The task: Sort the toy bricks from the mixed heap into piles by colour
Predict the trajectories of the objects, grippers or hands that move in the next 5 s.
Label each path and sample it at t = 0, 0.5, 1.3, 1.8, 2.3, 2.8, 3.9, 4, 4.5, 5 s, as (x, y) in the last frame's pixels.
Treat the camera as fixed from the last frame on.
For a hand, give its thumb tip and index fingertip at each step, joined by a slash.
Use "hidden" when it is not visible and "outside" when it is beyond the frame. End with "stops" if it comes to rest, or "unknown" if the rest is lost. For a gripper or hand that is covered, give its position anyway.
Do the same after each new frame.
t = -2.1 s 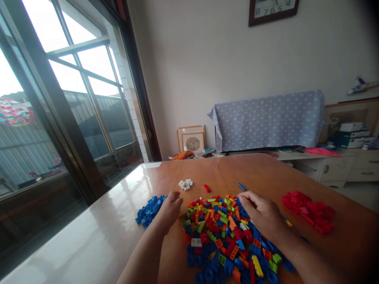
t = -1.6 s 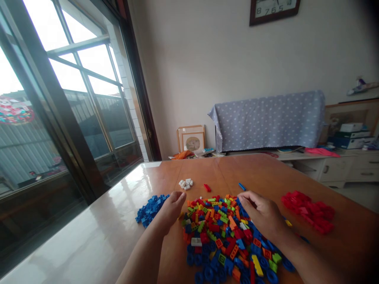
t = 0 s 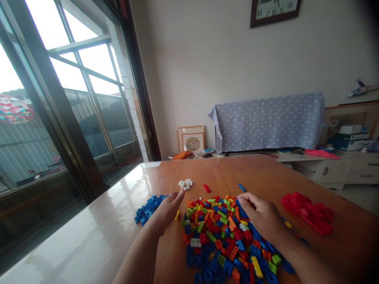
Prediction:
left hand: (185, 193)/(185, 196) (189, 192)/(192, 198) (200, 202)/(197, 198) (209, 205)/(205, 203) (207, 207)/(207, 203) (189, 206)/(191, 200) (167, 213)/(170, 207) (166, 213)/(170, 205) (204, 227)/(203, 211) (215, 237)/(212, 212)

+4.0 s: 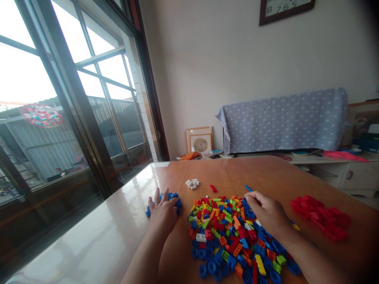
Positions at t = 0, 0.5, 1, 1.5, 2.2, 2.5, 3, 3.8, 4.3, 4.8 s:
small white brick: hidden hidden hidden hidden (263, 220) (263, 220) hidden hidden (193, 181) (200, 181)
left hand: (174, 209)/(177, 202) (208, 222)/(208, 208) (218, 232)/(217, 210) (219, 221)/(220, 207) (254, 243)/(247, 208) (244, 219)/(242, 208) (269, 220)/(262, 218) (229, 192)/(228, 192) (193, 178)/(191, 179) (199, 176)/(197, 176)
right hand: (248, 197)/(245, 199) (246, 198)/(244, 202) (242, 200)/(241, 206) (246, 197)/(245, 203) (258, 189)/(254, 195) (263, 186)/(258, 191) (268, 184)/(263, 190) (264, 185)/(260, 191) (266, 184)/(261, 189) (269, 182)/(264, 187)

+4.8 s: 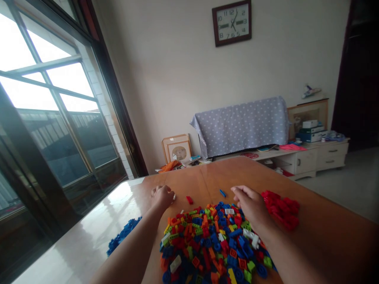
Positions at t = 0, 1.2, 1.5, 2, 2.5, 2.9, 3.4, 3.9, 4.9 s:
white brick piece: (251, 238) (251, 238) (253, 236) (250, 231) (218, 202) (216, 202) (215, 204) (201, 199) (171, 196)
left hand: (173, 192)/(171, 192) (259, 248)/(255, 235) (260, 249)/(253, 231) (253, 242)/(249, 224) (226, 207)/(217, 202) (219, 202)/(214, 202) (221, 212)/(213, 205) (199, 205)/(198, 199) (168, 192)/(165, 190)
right hand: (234, 188)/(232, 193) (238, 186)/(234, 189) (237, 186)/(233, 190) (237, 186)/(233, 189) (225, 197)/(220, 198) (222, 201)/(220, 203) (218, 203)/(218, 206) (219, 200)/(218, 204) (224, 194)/(225, 203)

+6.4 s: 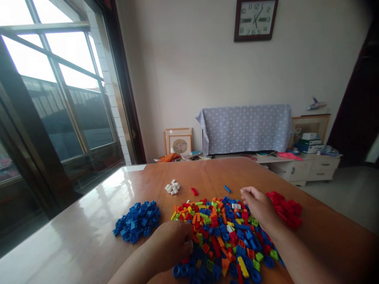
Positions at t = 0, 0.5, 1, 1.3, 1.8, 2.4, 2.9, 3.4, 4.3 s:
left hand: (189, 249)/(190, 247) (190, 232)/(193, 235) (196, 230)/(199, 224) (208, 251)/(207, 216) (199, 245)/(201, 226) (192, 239)/(197, 240) (188, 203)/(187, 206) (175, 187)/(175, 189) (197, 217)/(202, 214)
right hand: (242, 190)/(241, 192) (230, 208)/(226, 208) (221, 219)/(213, 222) (216, 225)/(206, 218) (229, 216)/(227, 222) (231, 206)/(227, 205) (246, 200)/(242, 201) unknown

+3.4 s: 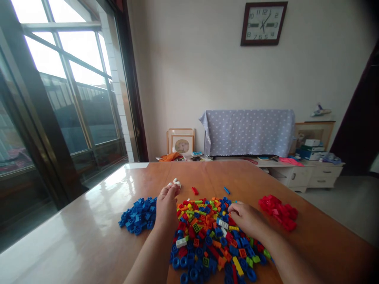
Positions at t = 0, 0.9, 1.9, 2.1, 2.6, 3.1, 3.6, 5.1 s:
thin light blue brick: hidden hidden hidden hidden hidden (230, 192) (227, 186) (224, 188)
left hand: (178, 186)/(178, 187) (197, 215)/(202, 212) (202, 217)/(205, 217) (202, 217)/(205, 218) (201, 216)/(204, 218) (200, 212)/(203, 213) (197, 209)/(200, 208) (194, 207)/(197, 207)

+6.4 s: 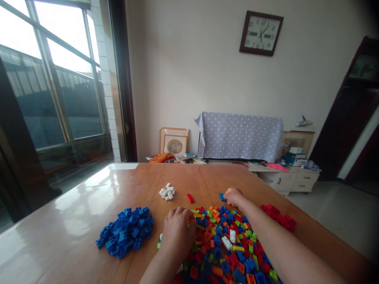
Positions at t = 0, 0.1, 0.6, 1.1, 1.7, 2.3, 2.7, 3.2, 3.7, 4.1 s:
wide white brick: hidden hidden hidden (178, 268) (178, 268) (178, 268) (178, 268) (178, 268) (194, 258) (194, 257)
left hand: (194, 220)/(195, 219) (194, 220)/(195, 220) (193, 219)/(195, 219) (191, 220)/(193, 219) (186, 222)/(190, 216) (186, 226)/(189, 217) (195, 229)/(202, 222) (187, 208)/(189, 205) (180, 207)/(180, 206) (175, 208)/(175, 203)
right hand: (224, 197)/(225, 199) (223, 196)/(225, 200) (222, 199)/(226, 201) (227, 196)/(228, 199) (207, 243)/(201, 235) (233, 230)/(228, 229) (228, 227)/(221, 224) (204, 259)/(195, 242) (201, 260)/(198, 258) (216, 234)/(216, 241)

